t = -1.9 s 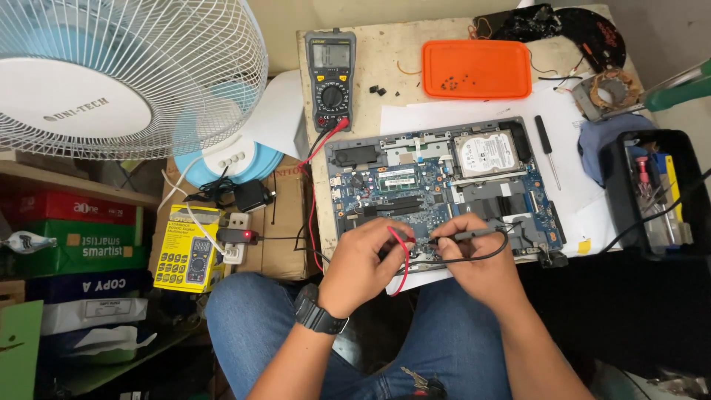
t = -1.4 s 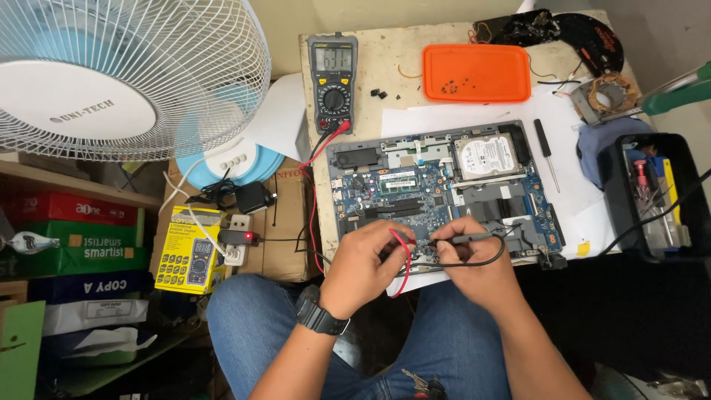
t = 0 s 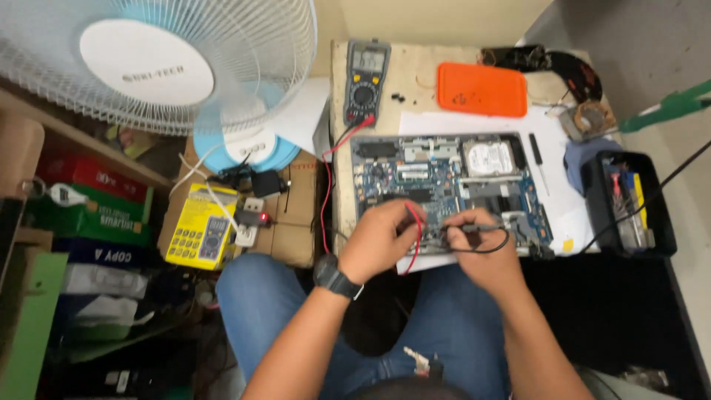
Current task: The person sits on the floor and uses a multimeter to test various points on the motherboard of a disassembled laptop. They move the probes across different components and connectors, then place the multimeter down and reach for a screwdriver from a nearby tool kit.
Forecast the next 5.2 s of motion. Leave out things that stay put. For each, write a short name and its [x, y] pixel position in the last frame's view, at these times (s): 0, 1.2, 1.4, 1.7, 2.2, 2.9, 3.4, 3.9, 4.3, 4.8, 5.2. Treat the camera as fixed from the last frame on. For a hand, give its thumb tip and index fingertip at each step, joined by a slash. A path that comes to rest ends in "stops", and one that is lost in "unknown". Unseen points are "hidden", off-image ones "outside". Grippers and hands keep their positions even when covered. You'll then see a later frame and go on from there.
red multimeter probe: [414, 214] [372, 352] [384, 361] [394, 303] [439, 284] [474, 227] [471, 222] [469, 222] stops
black multimeter probe: [470, 228] [392, 271] [427, 267] [407, 277] [425, 261] [402, 207] [408, 215] [410, 216] [410, 216] stops
left hand: [419, 225]/[423, 216] [363, 337]/[391, 342] [402, 356]/[415, 336] [413, 303]/[422, 289] [436, 284]/[444, 265] [416, 222]/[420, 203] [417, 220]/[420, 213] [418, 220]/[422, 214] [417, 220]/[420, 215] [426, 223]/[434, 222] [426, 224]/[433, 223]
right hand: [453, 230]/[453, 225] [402, 277]/[389, 264] [420, 272]/[419, 245] [417, 295]/[415, 280] [439, 285]/[443, 258] [454, 231]/[461, 222] [449, 227]/[455, 219] [449, 226]/[453, 219] [449, 225]/[454, 218] [447, 228]/[452, 221] [445, 228]/[449, 223]

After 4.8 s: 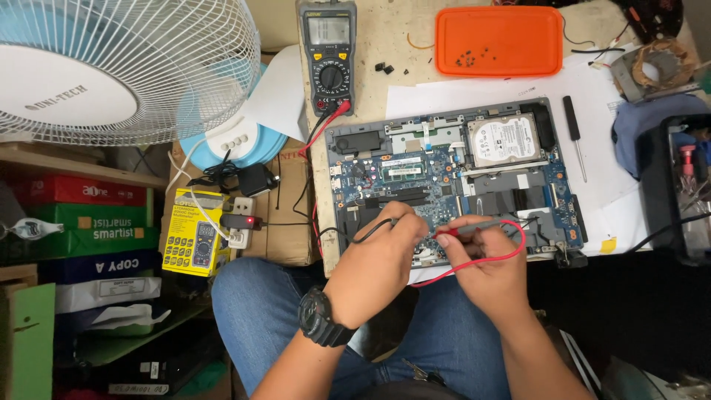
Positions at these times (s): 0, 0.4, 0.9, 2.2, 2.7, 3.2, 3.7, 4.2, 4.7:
red multimeter probe: [467, 229] [465, 228] [466, 224] [461, 221] [349, 363] [367, 320] hidden hidden hidden
left hand: [413, 236]/[422, 235] [413, 237]/[422, 236] [407, 240]/[423, 236] [410, 243]/[421, 242] [317, 363]/[338, 349] [368, 324]/[367, 319] [359, 324]/[359, 310] outside outside
right hand: [443, 235]/[449, 226] [441, 236]/[446, 228] [442, 239]/[446, 228] [440, 235]/[443, 224] [357, 374]/[363, 369] [371, 342]/[364, 311] [371, 340]/[363, 318] [370, 315]/[364, 304] [376, 319]/[370, 312]

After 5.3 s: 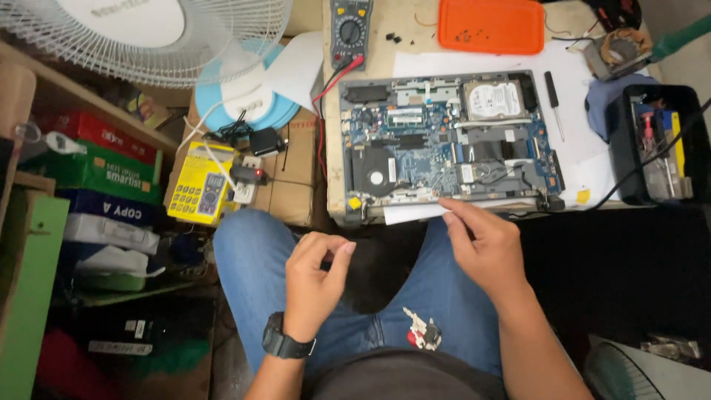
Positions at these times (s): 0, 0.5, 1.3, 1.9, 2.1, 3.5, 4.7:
black soldering iron power cord: [605, 198] [605, 198] [605, 198] [605, 198] [605, 198] [605, 198] [566, 216]
left hand: [349, 244]/[350, 253] [407, 205]/[411, 186] [404, 210]/[418, 182] [407, 215]/[411, 182] [407, 215]/[410, 182] [408, 221]/[411, 190] [481, 266]/[481, 261]
right hand: [448, 217]/[441, 202] [431, 219]/[427, 187] [435, 212]/[425, 185] [435, 210]/[426, 186] [430, 207]/[424, 189] [430, 209]/[420, 193] [540, 211]/[532, 207]

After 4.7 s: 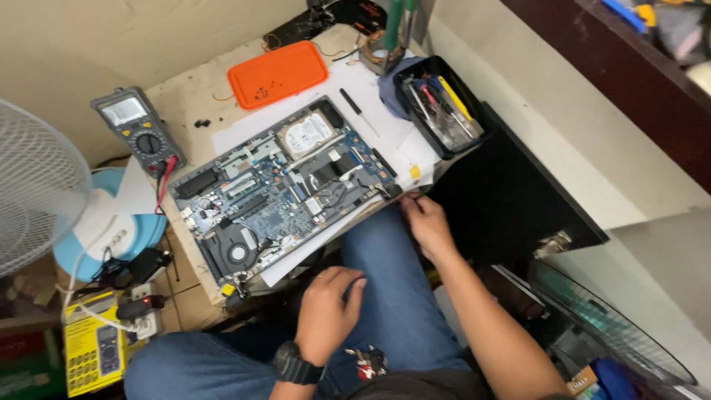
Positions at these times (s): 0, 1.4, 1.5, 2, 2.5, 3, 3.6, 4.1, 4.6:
black soldering iron power cord: [420, 193] [342, 294] [327, 306] outside outside [211, 373] [142, 344] [146, 330] [137, 328]
left hand: [362, 281]/[363, 275] [302, 330]/[312, 313] [290, 346]/[298, 338] outside outside/[151, 395] [222, 353]/[224, 346] [98, 307]/[105, 296] [114, 305]/[128, 289] [131, 304]/[131, 294]
right hand: [405, 198]/[399, 197] [355, 283]/[336, 280] [354, 292]/[332, 286] [270, 382]/[257, 377] [219, 358]/[212, 361] [202, 363]/[189, 366] outside/[253, 395] [266, 378]/[260, 372] [261, 373]/[257, 368]

